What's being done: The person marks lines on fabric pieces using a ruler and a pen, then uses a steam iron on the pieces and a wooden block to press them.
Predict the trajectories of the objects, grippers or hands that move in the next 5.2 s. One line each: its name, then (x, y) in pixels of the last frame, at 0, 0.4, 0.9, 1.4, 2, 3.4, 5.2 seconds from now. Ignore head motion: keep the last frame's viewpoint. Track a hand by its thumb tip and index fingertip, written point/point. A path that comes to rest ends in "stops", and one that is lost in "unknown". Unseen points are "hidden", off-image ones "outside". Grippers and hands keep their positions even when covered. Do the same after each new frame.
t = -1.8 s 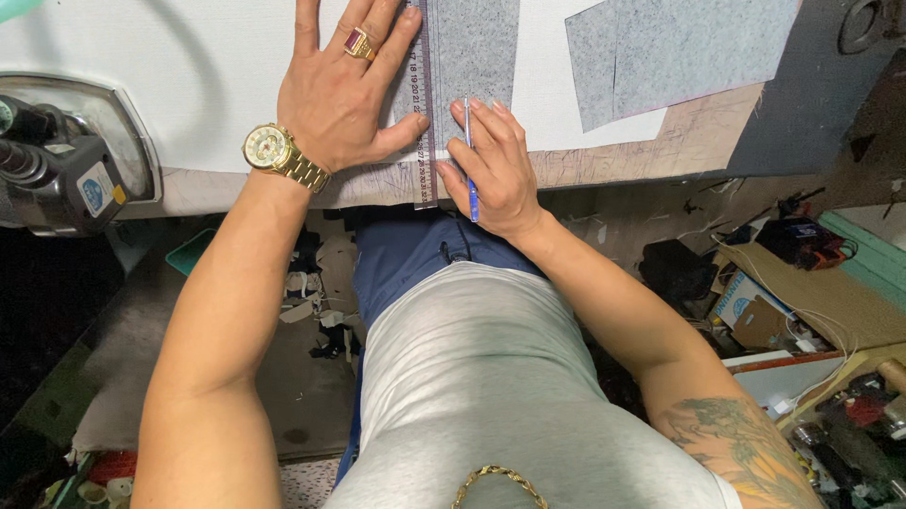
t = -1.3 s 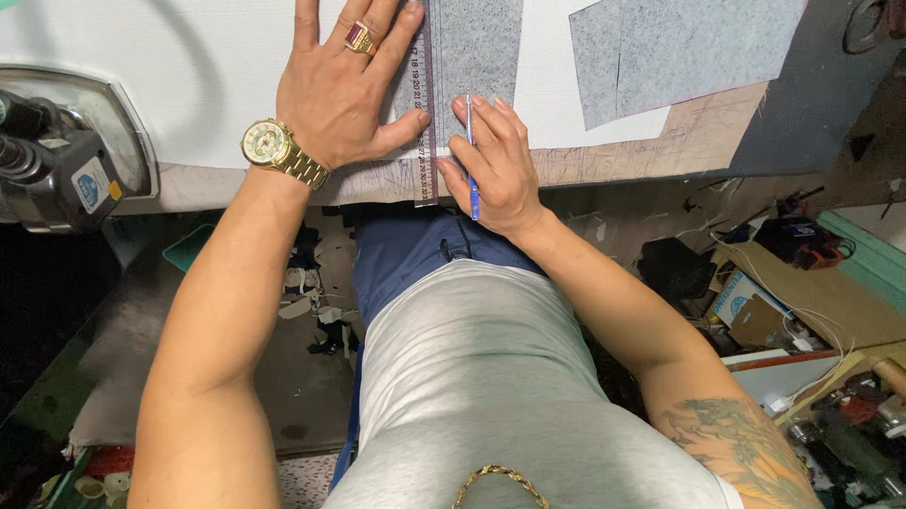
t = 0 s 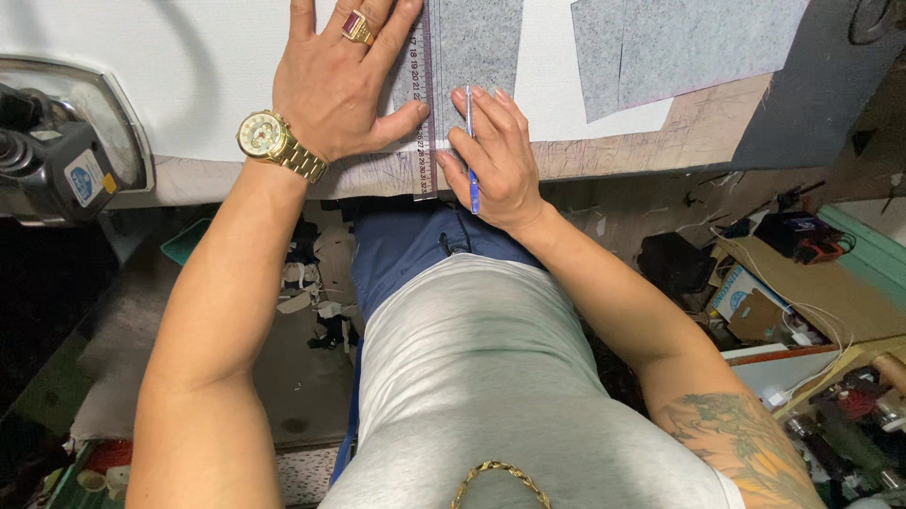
clear purple-edged ruler: (419, 59) (420, 60) (418, 50) (416, 46) (414, 47) (509, 37) (509, 37)
blue ballpoint pen: (471, 151) (472, 152) (518, 39) (483, 139) hidden outside outside
left hand: (425, 108)/outside (425, 106)/outside (427, 107)/outside (423, 106)/outside (420, 107)/outside (393, 256)/(391, 235) outside
right hand: (439, 149)/(452, 137) (440, 148)/(452, 136) (479, 19)/(460, 20) (457, 120)/(454, 119) unknown

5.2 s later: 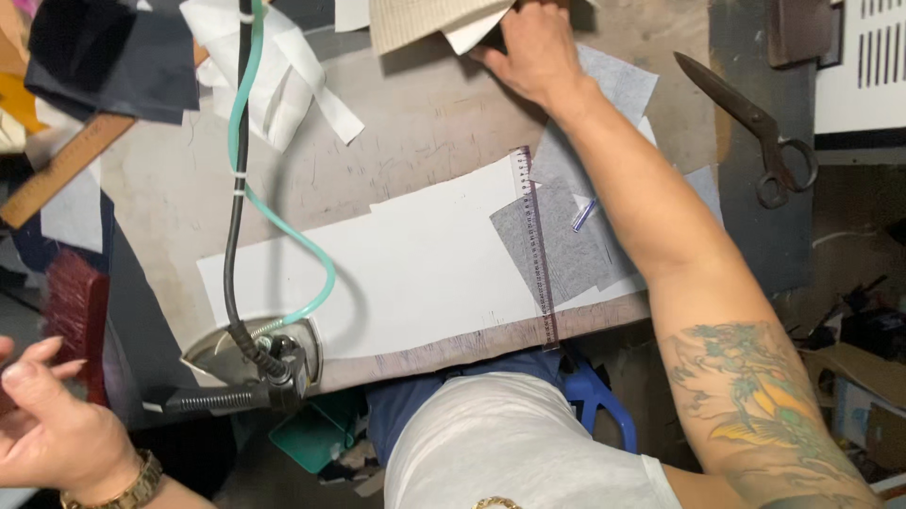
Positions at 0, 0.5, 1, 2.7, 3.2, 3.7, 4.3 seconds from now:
steam iron with black handle: (255, 368) (255, 368) (255, 368) (341, 302) (334, 293) (341, 294) (348, 300)
dark brown wooden block: hidden hidden outside (87, 374) (87, 374) (87, 374) (168, 316)
left hand: (8, 364)/(17, 349) (37, 460)/(42, 426) outside/(232, 472) (9, 477)/(57, 453) unknown
right hand: (469, 53)/(500, 19) (467, 118)/(491, 67) outside/(241, 429) (269, 359)/(316, 327) (256, 350)/(305, 320) (268, 348)/(312, 320) (271, 356)/(315, 326)

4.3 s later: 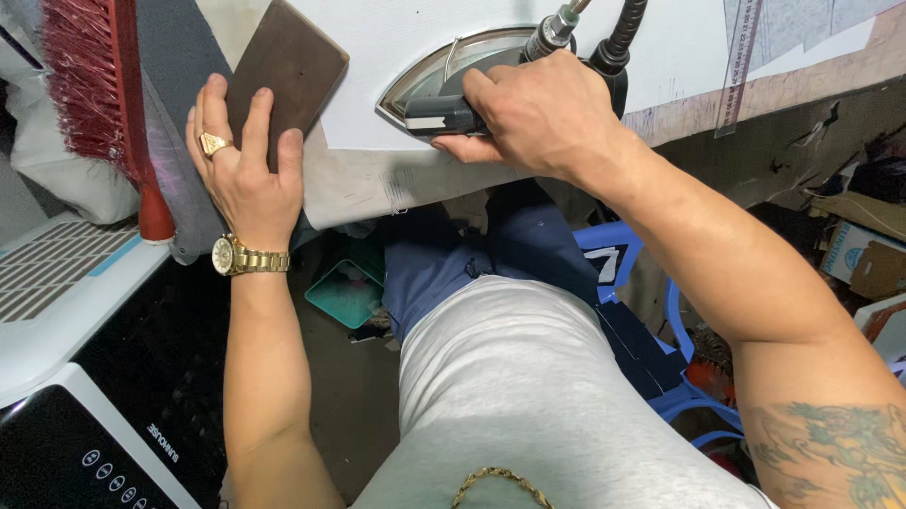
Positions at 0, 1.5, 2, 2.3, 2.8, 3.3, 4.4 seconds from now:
clear purple-edged ruler: (740, 49) (740, 49) (740, 49) outside outside outside (716, 56)
blue ballpoint pen: outside outside outside outside outside outside (799, 8)
grey fabric piece with ruled lines: (772, 28) (772, 28) (772, 28) (772, 28) outside outside outside
steam iron with black handle: (488, 92) (498, 114) (506, 123) stops
dark brown wooden block: (280, 85) (355, 105) (471, 70) (471, 70) (471, 70) (471, 70) hidden
left hand: (291, 128)/(267, 92) (366, 211)/(346, 171) (812, 95)/(849, 74) (776, 42)/outside outside outside (680, 95)/(678, 80)
right hand: (440, 142)/(498, 100) (467, 192)/(491, 124) (867, 18)/(868, 6) outside outside (813, 16)/(819, 1) (832, 23)/(817, 22)

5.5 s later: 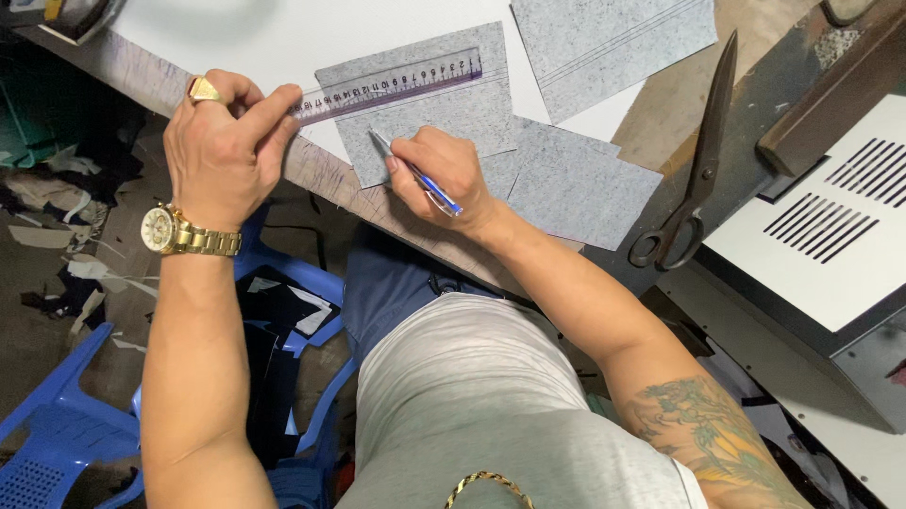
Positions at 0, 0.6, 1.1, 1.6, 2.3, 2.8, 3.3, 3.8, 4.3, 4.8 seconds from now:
clear purple-edged ruler: (333, 102) (329, 105) (323, 130) (342, 126) (333, 114) stops
blue ballpoint pen: (416, 173) (418, 162) (420, 161) (422, 160) (430, 151) (420, 144) (414, 136) (408, 131) (419, 142) (480, 161)
left hand: (294, 114)/(294, 92) (294, 115)/(292, 93) (340, 156)/(302, 102) (384, 181)/(344, 100) (385, 173)/(341, 96) (384, 174)/(342, 96) (385, 173)/(342, 96) (383, 175)/(343, 95) (379, 174)/(343, 96) (310, 150)/(353, 106)
right hand: (392, 157)/(391, 153) (389, 152)/(389, 148) (389, 148)/(390, 144) (391, 150)/(392, 143) (388, 138)/(390, 134) (378, 127)/(380, 128) (371, 121)/(371, 120) (364, 117)/(364, 117) (366, 127)/(373, 136) (443, 145)/(446, 146)

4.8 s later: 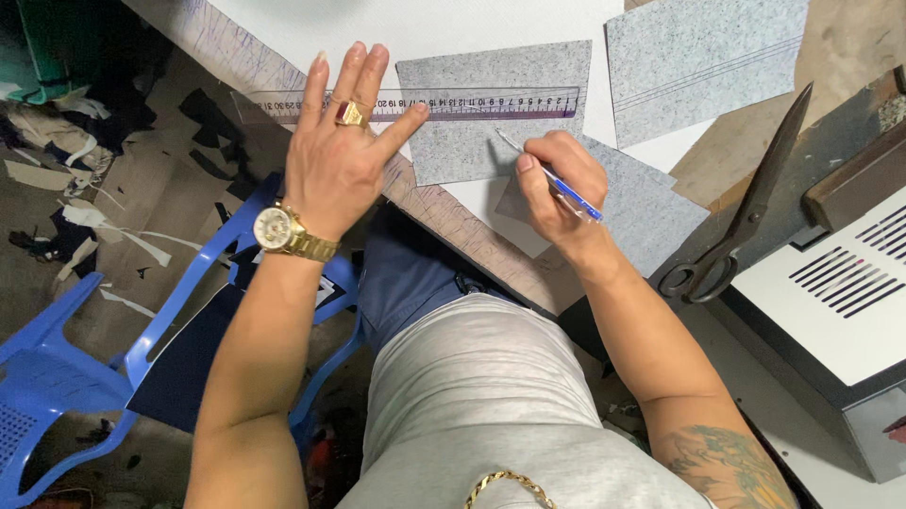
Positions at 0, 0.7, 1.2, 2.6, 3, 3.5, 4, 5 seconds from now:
clear purple-edged ruler: (408, 106) (399, 97) (397, 99) (532, 104) (465, 113) (482, 130) stops
blue ballpoint pen: (549, 175) (599, 156) (619, 150) (648, 136) (572, 166) (582, 136) (574, 136) (560, 119)
grey fabric piece with ruled lines: (494, 113) (494, 113) (494, 113) (513, 111) (441, 117) (426, 120) stops
left hand: (373, 138)/(429, 100) (481, 152)/(469, 94) (478, 145)/(469, 95) (540, 158)/(545, 71) (484, 160)/(464, 87) (484, 161)/(495, 82) stops
right hand: (524, 157)/(522, 157) (571, 143)/(581, 126) (597, 135)/(596, 119) (633, 118)/(617, 109) (552, 152)/(546, 140) (556, 122)/(546, 122) (551, 117)/(543, 125) (535, 102)/(529, 109)

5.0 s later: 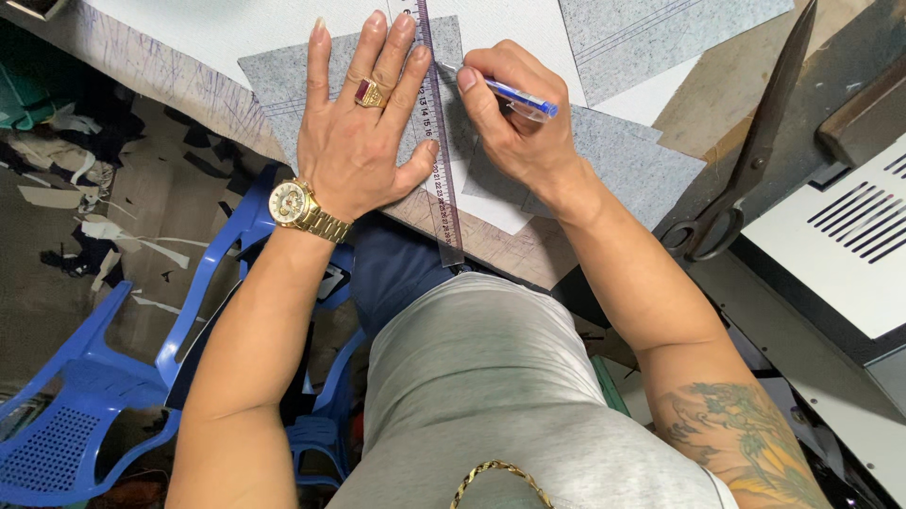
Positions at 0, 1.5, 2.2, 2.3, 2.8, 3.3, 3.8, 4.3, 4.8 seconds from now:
clear purple-edged ruler: (429, 107) (345, 142) (336, 113) (342, 108) (343, 97) stops
blue ballpoint pen: (497, 88) outside (402, 99) (421, 104) (454, 133) (426, 127) (414, 119) (408, 114) (412, 124)
grey fabric piece with ruled lines: (670, 35) outside (436, 47) (424, 51) (416, 54) stops
left hand: (436, 141)/(429, 47) (355, 176)/(334, 154) (345, 173)/(312, 135) (358, 160)/(318, 123) (380, 148)/(337, 72) stops
right hand: (464, 72)/(462, 80) outside (395, 99)/(367, 67) (391, 113)/(383, 75) (420, 127)/(422, 114) (394, 119)/(395, 114) (380, 113)/(381, 106) (371, 107)/(372, 102) (372, 114)/(374, 114)

